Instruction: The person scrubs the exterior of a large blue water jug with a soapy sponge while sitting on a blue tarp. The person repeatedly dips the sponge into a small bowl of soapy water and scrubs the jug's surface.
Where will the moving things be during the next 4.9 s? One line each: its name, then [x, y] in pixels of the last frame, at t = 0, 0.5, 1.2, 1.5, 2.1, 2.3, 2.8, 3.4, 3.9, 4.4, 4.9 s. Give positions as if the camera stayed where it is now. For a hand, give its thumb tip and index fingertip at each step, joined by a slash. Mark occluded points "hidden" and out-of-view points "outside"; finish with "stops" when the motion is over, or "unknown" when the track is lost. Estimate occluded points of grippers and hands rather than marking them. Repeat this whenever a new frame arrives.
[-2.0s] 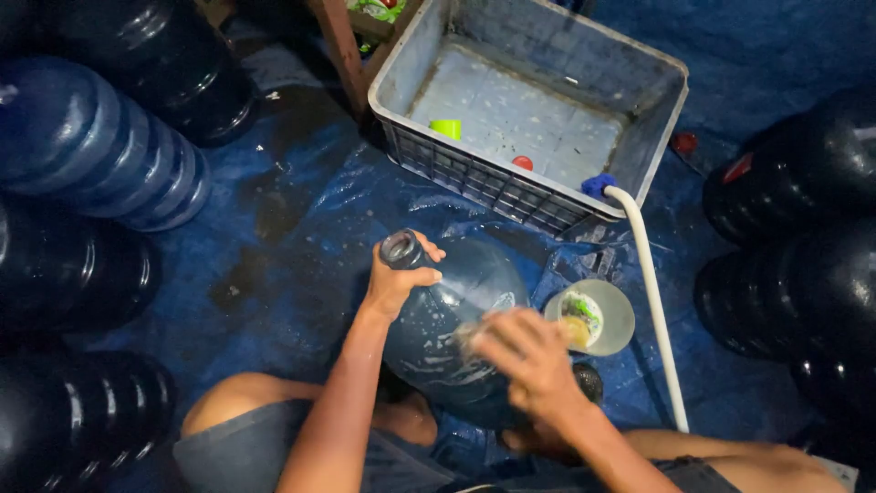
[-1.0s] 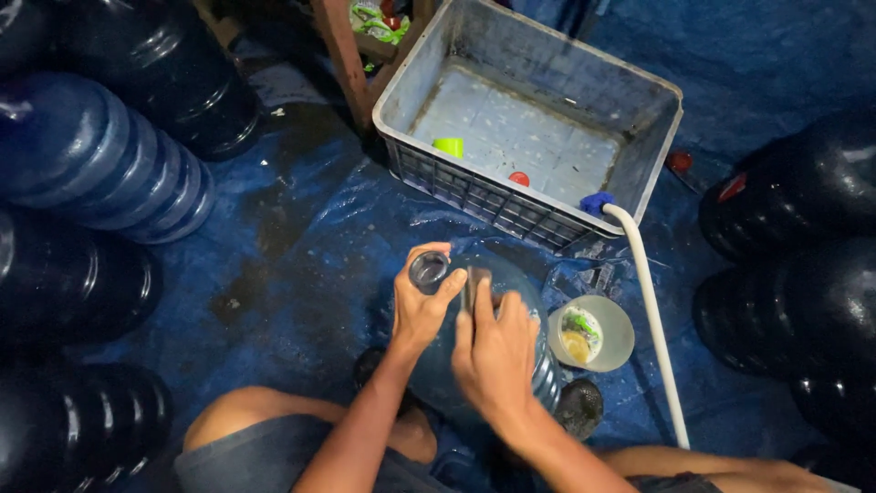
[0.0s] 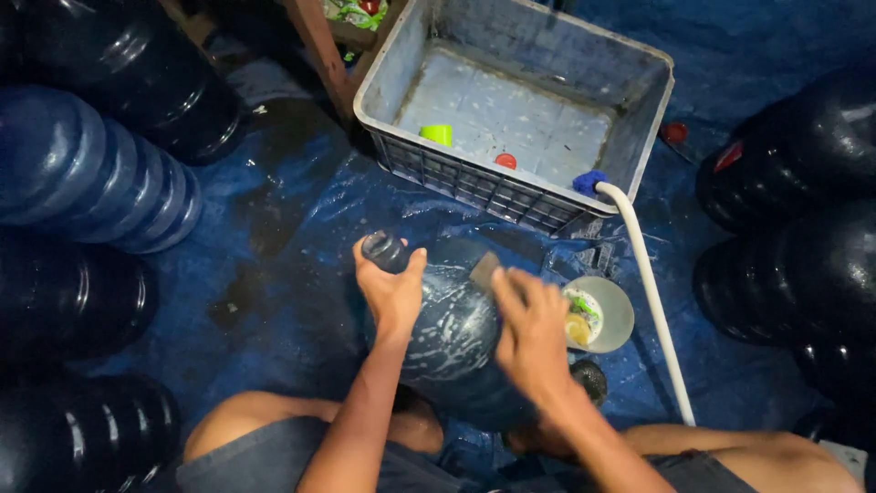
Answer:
brown scrubbing sponge brush: [490, 277] [446, 349] [478, 311] [546, 280] [566, 316] [586, 297] [427, 312] [481, 302] [498, 292] [466, 328] [438, 334]
left hand: [423, 253]/[388, 239] [406, 250]/[376, 234] [411, 252]/[389, 235] [411, 256]/[393, 237] [401, 247]/[374, 227] [397, 242]/[380, 233] [401, 235]/[372, 225] [400, 246]/[385, 238] [413, 248]/[400, 242] [404, 250]/[386, 237] [416, 254]/[406, 248]
right hand: [512, 316]/[493, 276] [486, 373]/[448, 351] [498, 328]/[485, 312] [560, 300]/[550, 294] [561, 312]/[588, 309] [585, 311]/[592, 293] [480, 355]/[433, 318] [510, 342]/[492, 305] [515, 325]/[511, 294] [489, 357]/[478, 332] [494, 370]/[442, 336]

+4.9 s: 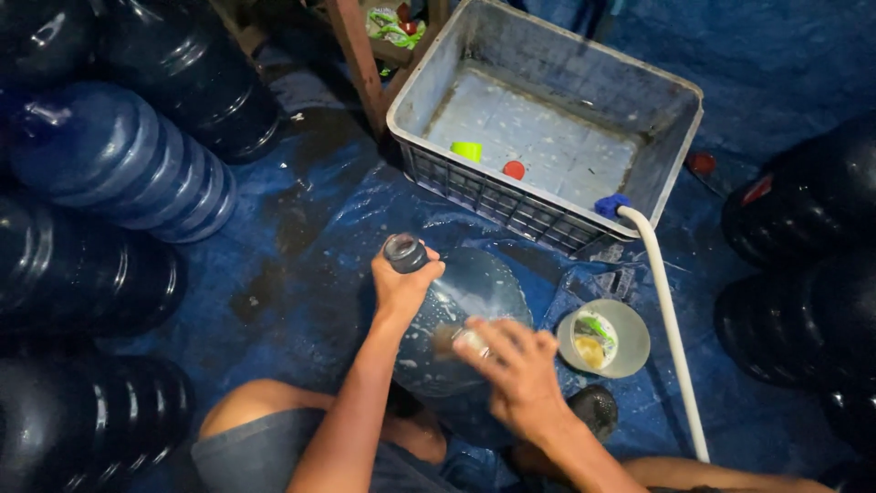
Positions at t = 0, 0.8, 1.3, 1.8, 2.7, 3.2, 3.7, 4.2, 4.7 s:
large soapy blue water jug: [463, 331] [460, 339] [463, 332] [464, 335] [468, 330] [478, 345] [490, 347] [492, 343] [498, 328]
brown scrubbing sponge brush: [456, 342] [505, 298] [465, 284] [483, 280] [470, 275] [604, 336] [594, 333] [617, 330] [596, 302]
left hand: [440, 263]/[431, 257] [450, 267]/[435, 269] [434, 260]/[434, 246] [442, 259]/[435, 235] [440, 259]/[432, 229] [455, 269]/[423, 243] [460, 267]/[436, 252] [460, 284]/[443, 267] [464, 295]/[459, 267]
right hand: [508, 384]/[460, 344] [523, 352]/[504, 297] [455, 312]/[470, 275] [470, 307]/[485, 274] [463, 305]/[475, 268] [607, 358]/[618, 326] [593, 339]/[603, 335] [616, 341]/[621, 330] [594, 326]/[607, 297]

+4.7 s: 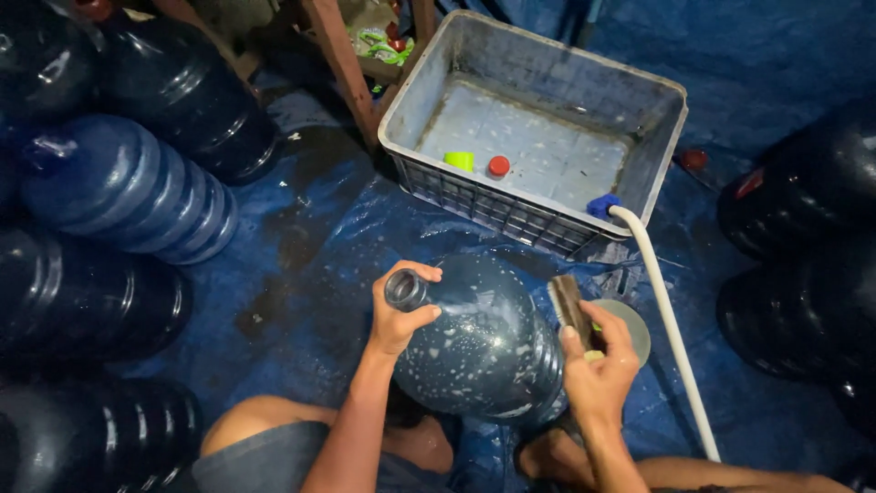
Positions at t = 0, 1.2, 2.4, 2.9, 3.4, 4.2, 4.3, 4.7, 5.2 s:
large soapy blue water jug: [472, 340] [467, 341] [474, 347] [454, 326] [446, 316] [448, 309] [452, 313] [449, 317] [448, 320]
brown scrubbing sponge brush: [571, 310] [473, 313] [498, 266] [511, 302] [484, 308] [478, 323] [439, 330] [467, 301] [429, 355]
left hand: [438, 309]/[432, 282] [442, 317]/[439, 288] [446, 322]/[445, 295] [424, 258]/[402, 253] [407, 249]/[385, 245] [393, 247]/[371, 247] [396, 247]/[374, 243] [412, 253]/[393, 247] [403, 256]/[382, 248]
right hand: [570, 334]/[581, 304] [454, 339]/[471, 306] [517, 296]/[494, 256] [519, 332]/[523, 300] [507, 337]/[497, 311] [489, 360]/[486, 326] [452, 362]/[447, 341] [497, 333]/[473, 304] [459, 382]/[434, 358]

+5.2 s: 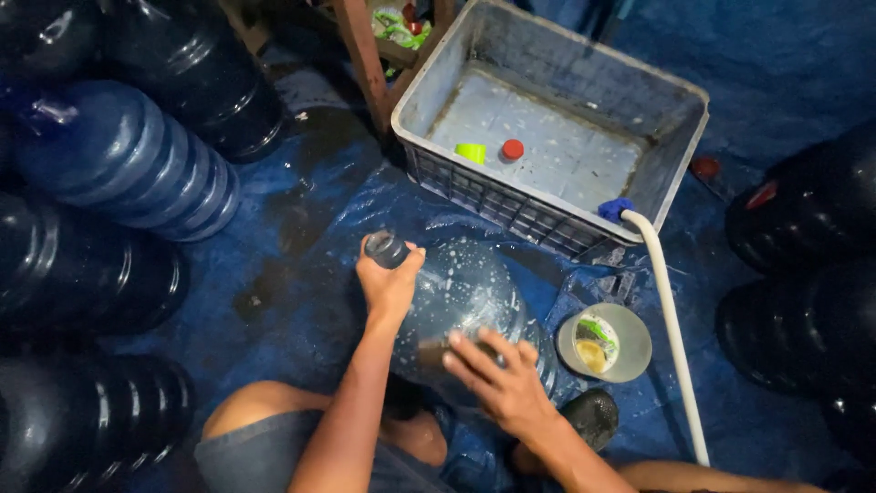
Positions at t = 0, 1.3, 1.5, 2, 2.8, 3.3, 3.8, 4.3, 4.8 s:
large soapy blue water jug: [463, 318] [459, 332] [459, 333] [465, 334] [463, 333] [465, 335] [473, 330] [495, 335] [472, 322]
brown scrubbing sponge brush: [443, 353] [515, 337] [465, 322] [470, 343] [525, 341] [528, 314] [485, 359] [599, 338] [596, 337]
left hand: [421, 250]/[399, 240] [428, 264]/[426, 257] [436, 268]/[433, 262] [437, 269]/[434, 263] [429, 295]/[422, 274] [437, 300]/[425, 275] [427, 293]/[416, 271] [446, 324]/[431, 295] [420, 300]/[396, 263]
right hand: [474, 383]/[449, 357] [538, 362]/[530, 341] [499, 332]/[476, 321] [518, 354]/[476, 346] [547, 355]/[539, 342] [544, 342]/[535, 321] [506, 387]/[488, 367] [618, 341]/[611, 347] [611, 345]/[611, 351]

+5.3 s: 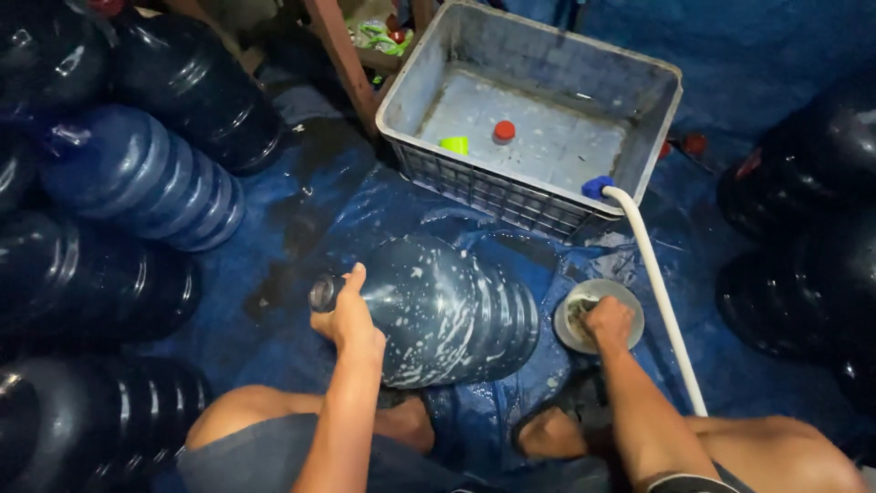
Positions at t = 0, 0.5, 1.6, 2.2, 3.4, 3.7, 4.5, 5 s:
large soapy blue water jug: [435, 311] [450, 318] [445, 305] [451, 298] [448, 294] [446, 296] [439, 288] [444, 288]
brown scrubbing sponge brush: [583, 314] [571, 316] [584, 291] [592, 285] [490, 274] [492, 285] [478, 305] [479, 314]
left hand: [361, 266]/[336, 289] [398, 286]/[373, 275] [382, 254]/[365, 256] [376, 248]/[361, 251] [382, 261]/[363, 255] [378, 260]/[361, 255] [376, 238]/[351, 238] [384, 240]/[367, 237]
right hand: [596, 310]/[599, 315] [573, 311]/[576, 307] [588, 307]/[591, 282] [592, 298]/[599, 280] [484, 296]/[498, 266] [482, 302]/[497, 274] [462, 322]/[487, 289] [462, 331]/[486, 301]

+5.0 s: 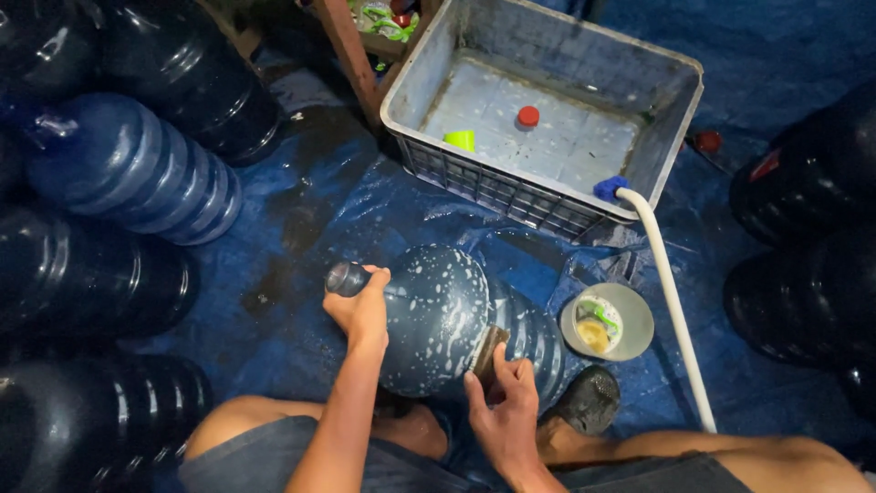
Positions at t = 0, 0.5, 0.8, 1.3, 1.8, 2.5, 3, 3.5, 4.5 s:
large soapy blue water jug: [452, 325] [453, 331] [452, 331] [453, 321] [450, 321] [456, 313] [448, 302] [449, 304] [450, 311]
brown scrubbing sponge brush: [490, 356] [500, 328] [500, 283] [477, 322] [507, 324] [596, 319] [584, 299] [480, 342] [489, 332]
left hand: [385, 270]/[366, 267] [387, 274]/[364, 269] [394, 273]/[370, 268] [382, 269]/[351, 274] [381, 271]/[345, 281] [389, 286]/[361, 267] [373, 254]/[334, 255] [358, 264]/[338, 264] [361, 271]/[332, 274]
right hand: [471, 375]/[498, 341] [486, 350]/[508, 320] [504, 297]/[509, 282] [493, 342]/[473, 325] [511, 328]/[513, 318] [602, 331]/[607, 330] [596, 311]/[591, 304] [464, 364]/[486, 337] [487, 355]/[494, 328]

